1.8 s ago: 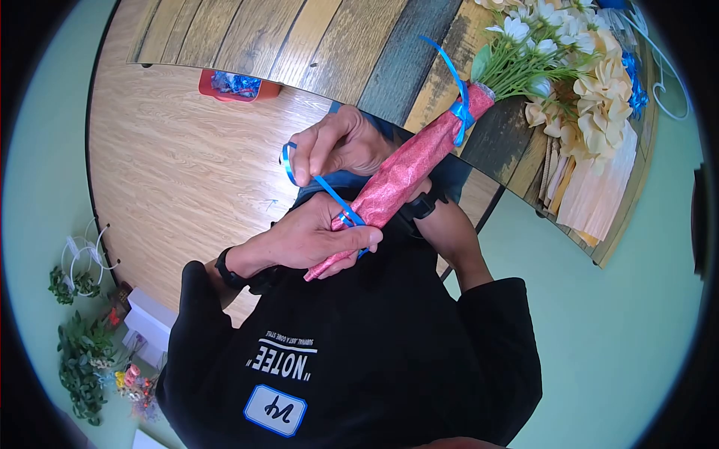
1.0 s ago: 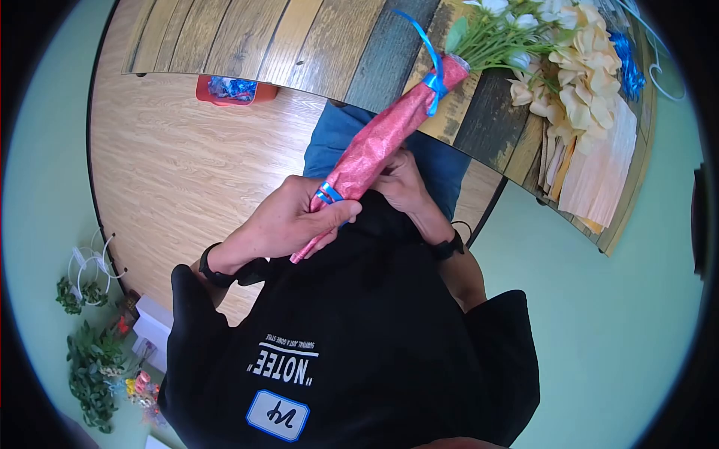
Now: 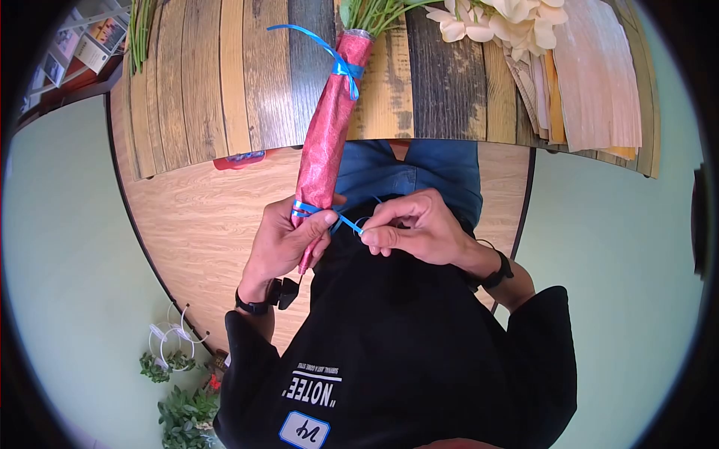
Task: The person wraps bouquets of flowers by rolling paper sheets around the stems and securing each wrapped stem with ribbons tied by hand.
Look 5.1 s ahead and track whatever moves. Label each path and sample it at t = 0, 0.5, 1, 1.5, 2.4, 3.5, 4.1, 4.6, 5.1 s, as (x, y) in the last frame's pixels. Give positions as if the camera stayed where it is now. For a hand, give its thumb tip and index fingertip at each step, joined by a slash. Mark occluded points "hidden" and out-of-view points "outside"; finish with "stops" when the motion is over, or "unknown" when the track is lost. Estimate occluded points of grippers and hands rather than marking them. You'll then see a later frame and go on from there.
white flower bouquet in red paper: (334, 107) (345, 109) (356, 110) (361, 113) (353, 147) (373, 108) (379, 103) (394, 59) (385, 108)
blue ribbon: (311, 210) (321, 207) (328, 203) (324, 206) (326, 192) (340, 202) (345, 205) (343, 208) (368, 201)
left hand: (330, 212)/(339, 203) (340, 213)/(338, 209) (345, 207)/(339, 203) (347, 211)/(345, 204) (361, 193)/(348, 223) (362, 200)/(366, 208) (369, 204)/(350, 243) (375, 211)/(365, 231) (376, 210)/(373, 223)
right hand: (367, 238)/(362, 237) (348, 238)/(346, 238) (337, 223)/(337, 229) (328, 217)/(331, 224) (201, 173)/(223, 160) (353, 211)/(349, 193) (324, 184)/(331, 171) (299, 169)/(294, 164) (414, 181)/(401, 175)

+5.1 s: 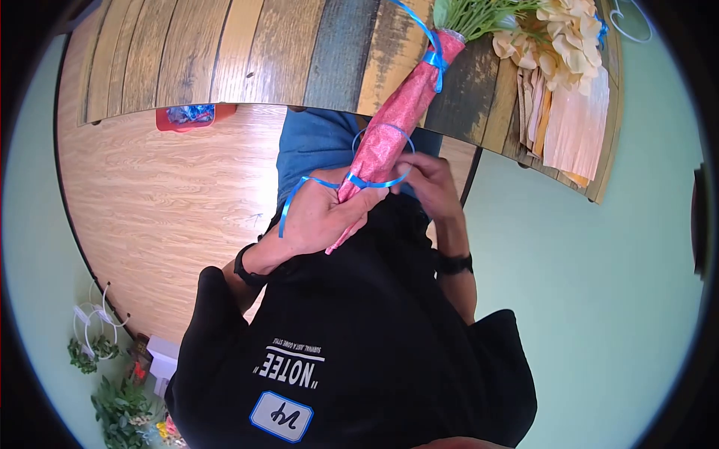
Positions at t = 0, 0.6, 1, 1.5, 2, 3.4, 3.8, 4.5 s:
blue ribbon: (359, 182) (362, 183) (362, 179) (366, 180) (366, 179) (364, 175) (366, 175) (346, 171)
left hand: (383, 192)/(375, 204) (393, 192)/(385, 208) (390, 191)/(386, 200) (390, 192)/(388, 199) (391, 187)/(390, 181) (390, 185)/(382, 201) (385, 181)/(384, 192) (378, 187)/(377, 199)
right hand: (400, 169)/(387, 161) (379, 155)/(348, 155) (356, 160)/(352, 161) (376, 146)/(321, 142) (362, 154)/(348, 164) (418, 149)/(418, 145) (388, 179)/(390, 164) (367, 173)/(357, 177)

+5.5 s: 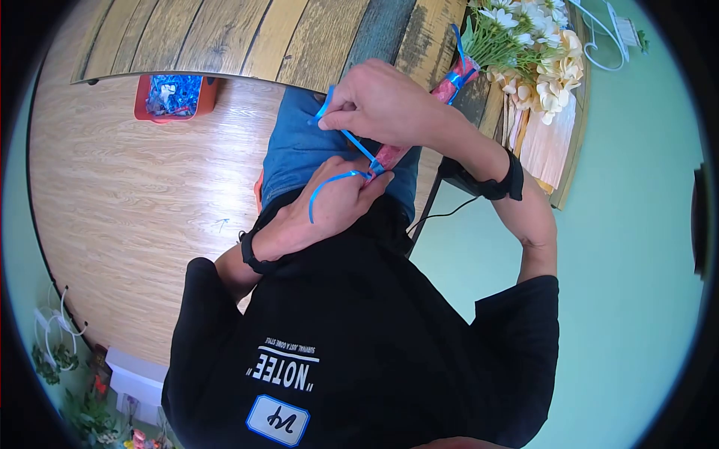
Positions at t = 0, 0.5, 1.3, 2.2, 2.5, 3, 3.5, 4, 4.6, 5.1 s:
white flower bouquet in red paper: (446, 92) (451, 117) (440, 92) (452, 58) (452, 59) (452, 57) (447, 53) (450, 53) (457, 68) (459, 77)
blue ribbon: (374, 166) (372, 193) (372, 174) (406, 109) (414, 110) (412, 106) (408, 104) (421, 103) (446, 127) (455, 137)
left hand: (389, 177)/(366, 184) (381, 195)/(368, 190) (382, 183)/(369, 178) (420, 117)/(412, 125) (423, 116)/(415, 124) (425, 113)/(417, 123) (414, 104)/(407, 121) (428, 107)/(418, 104) (439, 131)/(422, 115) (426, 115)/(431, 95)
right hand: (324, 120)/(337, 111) (359, 150)/(361, 138) (374, 122)/(374, 105) (441, 134)/(415, 141) (457, 127)/(423, 143) (437, 143)/(416, 154) (436, 155)/(431, 154) (446, 165)/(442, 162) (488, 182)/(483, 182) (489, 192)/(485, 191)

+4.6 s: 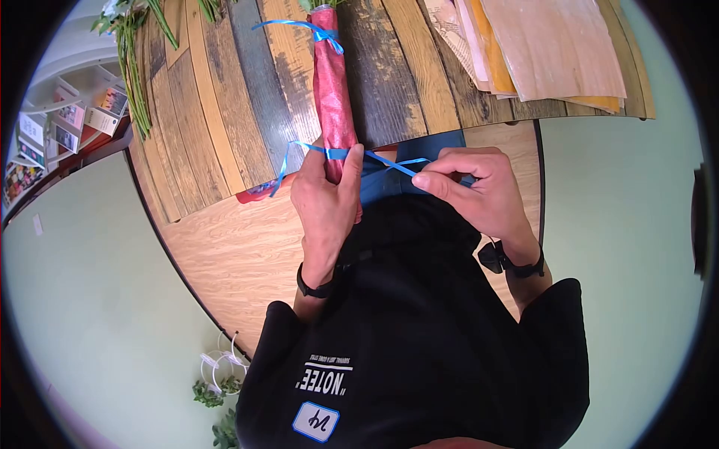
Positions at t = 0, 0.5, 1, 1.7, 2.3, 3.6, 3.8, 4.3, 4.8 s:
white flower bouquet in red paper: (330, 76) (335, 84) (348, 91) (352, 88) (355, 87) (355, 89) (358, 89) (359, 81) (364, 83)
blue ribbon: (337, 154) (347, 159) (357, 170) (380, 166) (382, 157) (382, 164) (383, 171) (381, 192) (385, 155)
left hand: (357, 150)/(339, 144) (335, 146)/(323, 127) (354, 161)/(370, 134) (379, 161)/(385, 146) (376, 152)/(382, 141) (379, 162)/(391, 140) (385, 169)/(397, 148) (389, 166)/(394, 154) (387, 158)/(397, 145)
right hand: (417, 180)/(422, 179) (407, 199)/(411, 196) (386, 194)/(394, 190) (371, 167)/(366, 139) (400, 141)/(404, 120) (455, 160)/(424, 200) (433, 150)/(413, 202) (371, 152)/(365, 129) (396, 159)/(403, 138)

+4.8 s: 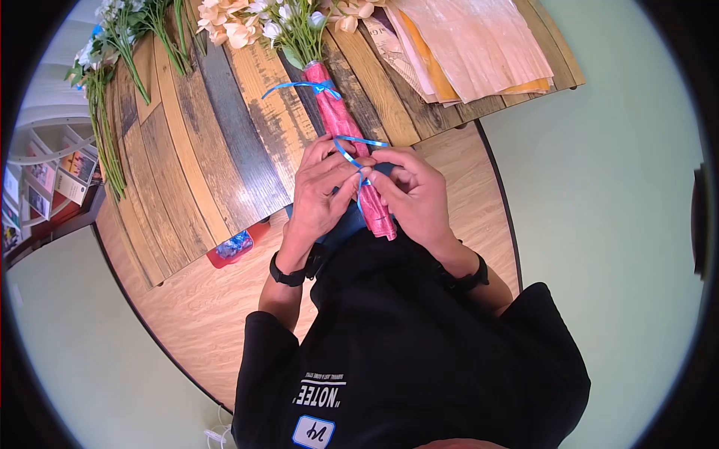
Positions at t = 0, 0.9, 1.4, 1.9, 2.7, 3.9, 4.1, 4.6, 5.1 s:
blue ribbon: (363, 174) (370, 174) (357, 188) (353, 187) (368, 178) (363, 181) (360, 184) (365, 187) (367, 187)
left hand: (365, 176)/(371, 163) (362, 174)/(367, 156) (350, 186)/(353, 170) (343, 198)/(341, 178) (363, 173)/(364, 155) (354, 194)/(353, 182) (352, 192)/(353, 184) (355, 188)/(354, 189) (356, 183)/(357, 190)
right hand: (373, 175)/(375, 156) (373, 187)/(374, 177) (365, 185)/(364, 175) (366, 177)/(365, 170) (362, 194)/(361, 184) (366, 180)/(361, 179) (367, 178)/(360, 182) (365, 177)/(360, 179) (368, 171)/(366, 176)

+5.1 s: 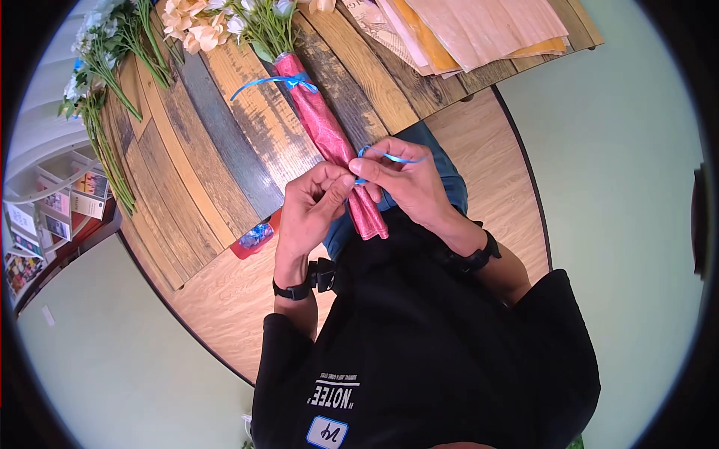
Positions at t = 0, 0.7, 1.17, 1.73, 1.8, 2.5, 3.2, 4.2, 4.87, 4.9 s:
left hand: (348, 178)/(352, 184) (349, 176)/(351, 186) (349, 175)/(352, 185) (351, 176)/(356, 182) (352, 176)/(356, 182) (350, 174)/(354, 179) (335, 190)/(332, 188) (331, 207)/(321, 212) (329, 179)/(334, 186) (331, 179)/(335, 187)
right hand: (358, 163)/(359, 169) (366, 182)/(357, 166) (363, 197)/(368, 182) (360, 193)/(371, 179) (361, 194)/(370, 180) (373, 188)/(375, 176) (398, 167)/(402, 186) (410, 154)/(404, 169) (406, 150)/(408, 169) (406, 150)/(407, 169)

